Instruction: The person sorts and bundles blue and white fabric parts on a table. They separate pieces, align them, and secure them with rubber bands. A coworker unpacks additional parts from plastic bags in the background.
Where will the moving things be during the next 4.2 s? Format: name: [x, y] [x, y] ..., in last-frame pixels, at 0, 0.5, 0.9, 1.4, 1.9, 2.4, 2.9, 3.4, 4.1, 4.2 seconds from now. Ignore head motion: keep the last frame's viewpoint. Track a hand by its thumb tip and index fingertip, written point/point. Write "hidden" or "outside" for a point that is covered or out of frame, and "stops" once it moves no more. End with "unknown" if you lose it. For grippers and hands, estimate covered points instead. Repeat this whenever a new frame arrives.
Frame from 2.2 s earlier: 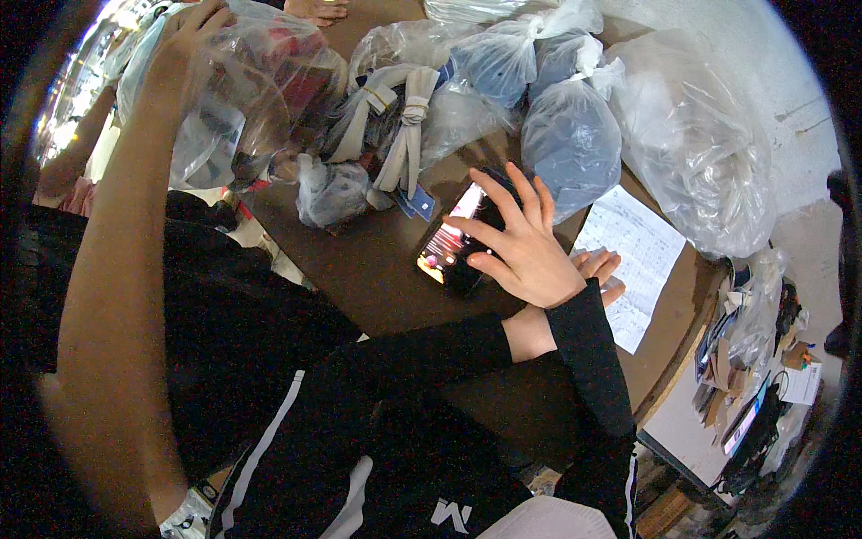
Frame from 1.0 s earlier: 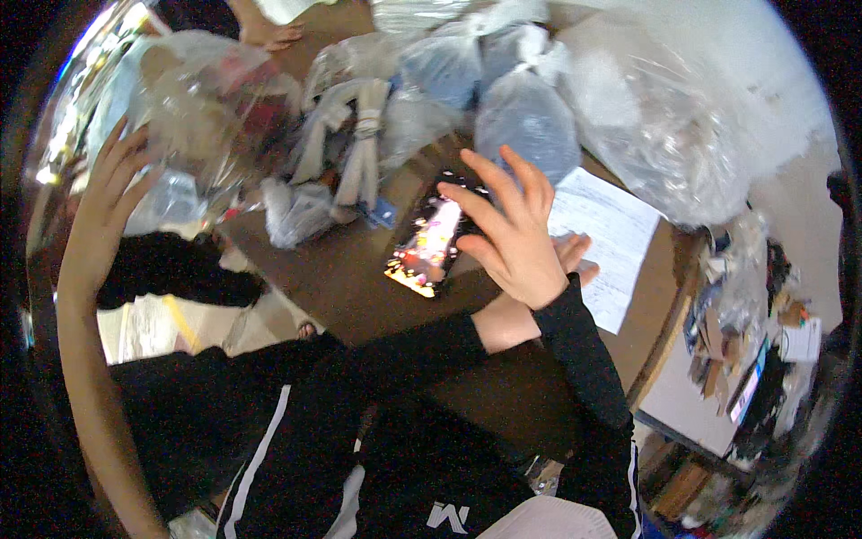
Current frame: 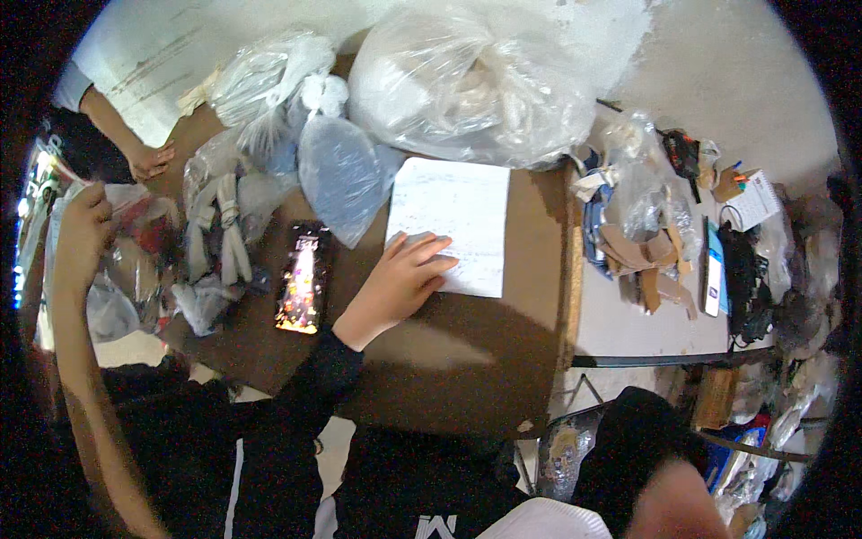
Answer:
banded bundle of white and blue fabric strips: [595, 202] [598, 184] [666, 195] [388, 249] [389, 250] [432, 238] [634, 205] stops
bundle of curved blue and white fabric parts: [585, 178] [585, 178] [585, 178] [585, 178] [585, 178] [585, 178] [584, 180] [451, 195] [383, 251] [381, 252]
left hand: [437, 283]/[452, 265] [430, 265]/[439, 251] [440, 267]/[447, 256] [366, 214]/[425, 213] [382, 222]/[426, 220] [362, 222]/[431, 211] [375, 217]/[418, 212] [413, 219]/[459, 237] [430, 281]/[421, 254] [432, 279]/[425, 248]

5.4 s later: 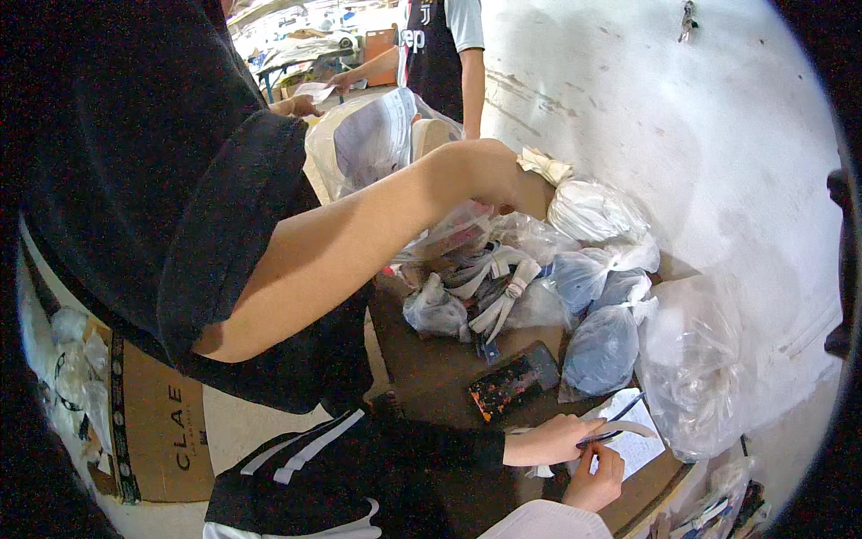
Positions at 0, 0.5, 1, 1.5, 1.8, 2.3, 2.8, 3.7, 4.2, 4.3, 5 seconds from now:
bundle of curved blue and white fabric parts: [601, 433] [605, 436] [607, 454] [609, 473] [599, 480] [610, 467] [600, 428] [592, 432] stops
yellow rubber band: hidden hidden hidden hidden hidden hidden hidden [600, 432] [598, 434] [599, 431] [596, 459]
left hand: [582, 451]/[604, 422] [582, 452]/[608, 425] [588, 466]/[599, 445] [586, 487]/[598, 471] [577, 493]/[590, 477] [595, 479]/[600, 476] [614, 417]/[609, 435] [597, 432]/[607, 439] [593, 425]/[607, 440] [595, 428]/[608, 440] [589, 449]/[598, 437]
right hand: [590, 450]/[597, 450] [587, 456]/[595, 458] [613, 463]/[606, 466] [672, 474]/[647, 464] [657, 474]/[626, 451] [676, 470]/[654, 460] [658, 465]/[645, 478] [608, 452]/[620, 447] [602, 454]/[608, 452] [604, 455]/[613, 450] [610, 484]/[598, 478]

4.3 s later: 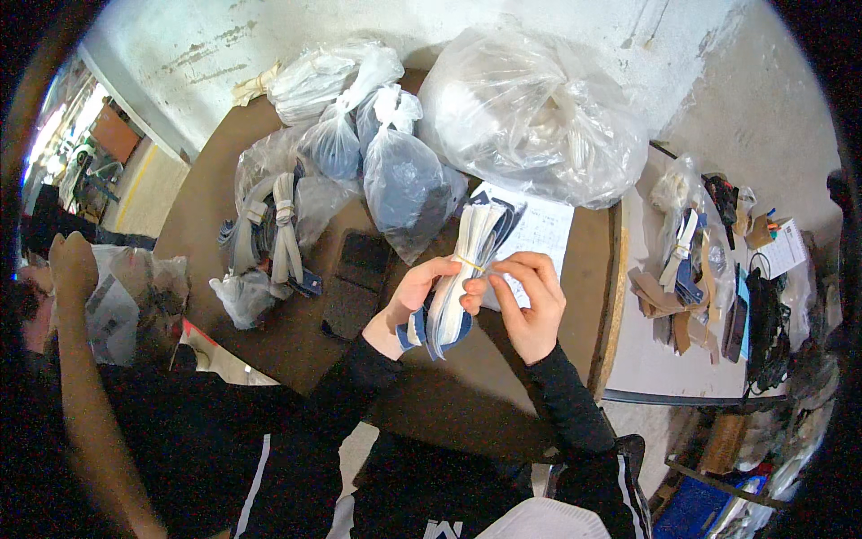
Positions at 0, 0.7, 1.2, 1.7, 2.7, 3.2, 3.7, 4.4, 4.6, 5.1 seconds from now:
bundle of curved blue and white fabric parts: [465, 265] [470, 265] [438, 254] [487, 292] [443, 264] [481, 315] [469, 270] [471, 276] [463, 273] [457, 264]
yellow rubber band: [467, 261] [492, 289] [523, 243] [493, 288] [496, 261] [581, 253] [541, 277] [531, 275] [534, 271] [540, 263]
left hand: [458, 263]/[488, 260] [479, 283]/[482, 262] [429, 256]/[473, 251] [491, 314]/[496, 289] [435, 251]/[465, 247] [481, 325]/[501, 323] [484, 273]/[485, 253] [484, 276]/[485, 262] [482, 274]/[483, 266] [480, 276]/[473, 252]
right hand: [497, 278]/[501, 267] [524, 308]/[510, 307] [628, 239]/[598, 226] [532, 306]/[511, 302] [517, 271]/[519, 270] [625, 244]/[598, 217] [504, 270]/[500, 259] [501, 267]/[500, 258] [582, 216]/[585, 209] [609, 214]/[611, 210]

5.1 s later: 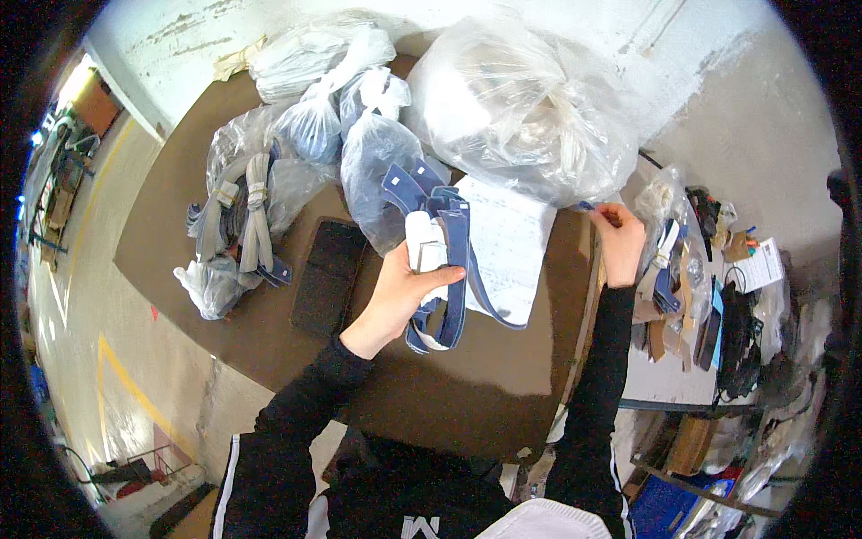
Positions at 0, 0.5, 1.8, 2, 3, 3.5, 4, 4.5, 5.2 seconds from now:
bundle of curved blue and white fabric parts: [436, 259] [430, 259] [454, 278] stops
small clear plastic bag of blue pieces: [211, 287] [211, 287] [211, 287] [211, 287] [495, 338] [542, 319] [532, 310] [688, 383] hidden
yellow rubber band: [521, 263] [528, 255] hidden hidden hidden hidden hidden [788, 332] hidden
left hand: [459, 272]/[454, 247] [451, 266]/[446, 244] [395, 273]/[373, 232] [218, 266]/[186, 260] [460, 302]/[456, 291] [456, 247]/[452, 243] [508, 248]/[508, 247] [622, 230]/[662, 237] [674, 222]/[696, 217]
right hand: [592, 217]/[595, 213] [489, 267]/[483, 262] [569, 209]/[570, 196] [575, 210]/[569, 195] [484, 303]/[488, 293] [613, 239]/[608, 227] [569, 262]/[570, 252] [742, 261]/[752, 256] [789, 356]/[796, 350]

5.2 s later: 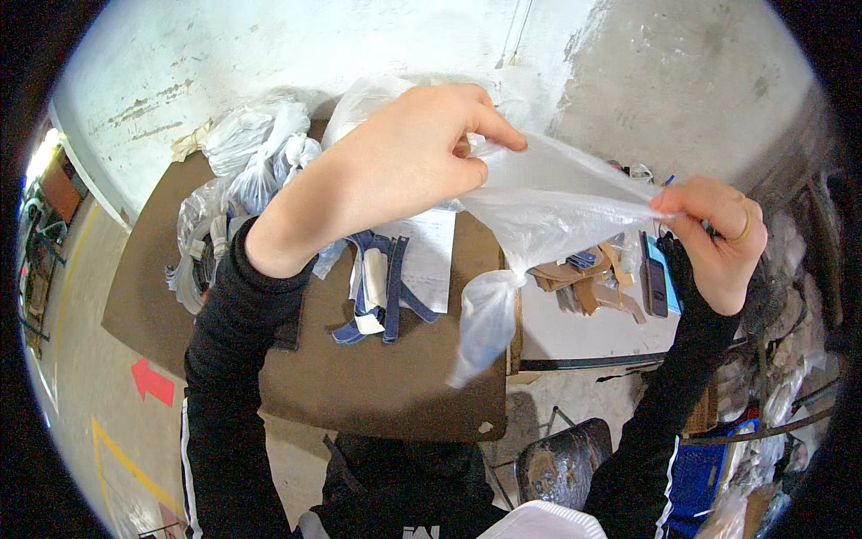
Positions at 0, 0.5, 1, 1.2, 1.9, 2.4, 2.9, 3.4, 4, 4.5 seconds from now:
banded bundle of white and blue fabric strips: [582, 257] [582, 257] [582, 257] [582, 257] [570, 234] [572, 235] [574, 231] [564, 234] stops
small clear plastic bag of blue pieces: [512, 263] [579, 307] [545, 306] [520, 288] [520, 273] [516, 274] [511, 269] stops
yellow rubber band: [745, 222] [699, 247] hidden hidden hidden hidden hidden hidden hidden hidden
left hand: [469, 158]/[499, 152] [486, 197]/[509, 190] [518, 278]/[549, 238] [479, 284]/[502, 244] [464, 302]/[504, 267] stops
right hand: [660, 214]/[658, 203] [643, 266]/[636, 256] [500, 307]/[492, 291] [536, 293]/[519, 275] [560, 245]/[567, 229] [574, 245]/[574, 236] [580, 237]/[583, 235] [576, 247]/[578, 243] [574, 250]/[578, 245] [592, 233]/[597, 233]

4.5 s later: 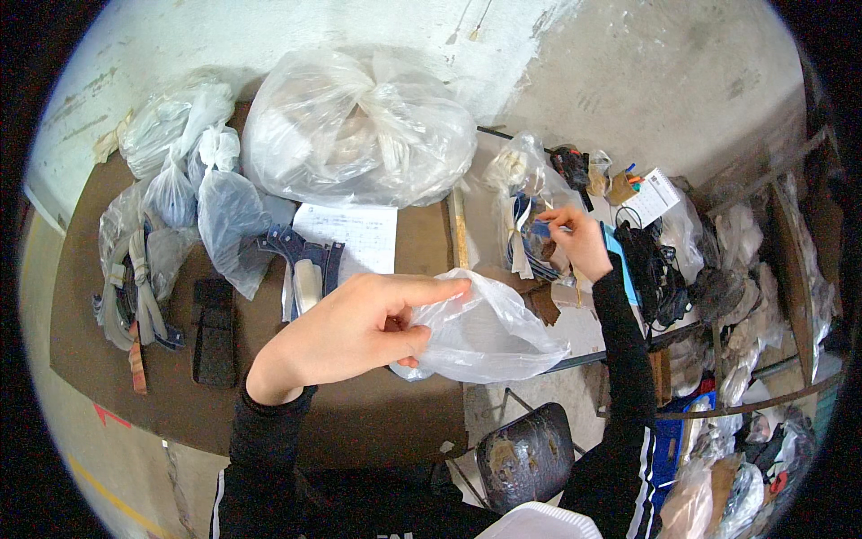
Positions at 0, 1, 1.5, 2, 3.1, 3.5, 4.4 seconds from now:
small clear plastic bag of blue pieces: [481, 331] [485, 325] [477, 321] [469, 325] [481, 322] [457, 331] [443, 289]
banded bundle of white and blue fabric strips: [144, 288] [144, 288] [144, 288] [144, 288] [144, 288] [144, 288] [148, 260]
yellow rubber band: hidden [606, 268] hidden hidden hidden [540, 298] [533, 435]
small gray fabric tag: [541, 226] [509, 296] [551, 209] [520, 223] hidden hidden hidden
left hand: [420, 339]/[463, 287] [436, 338]/[466, 269] [433, 337]/[462, 245] [420, 339]/[456, 253] [432, 341]/[471, 261] [466, 341]/[490, 258] [162, 276]/[143, 252]
right hand: [550, 229]/[555, 230] [534, 290]/[523, 277] [560, 208]/[551, 200] [525, 222]/[522, 219] [510, 309]/[520, 288] [496, 310]/[503, 308] [434, 409]/[411, 379]

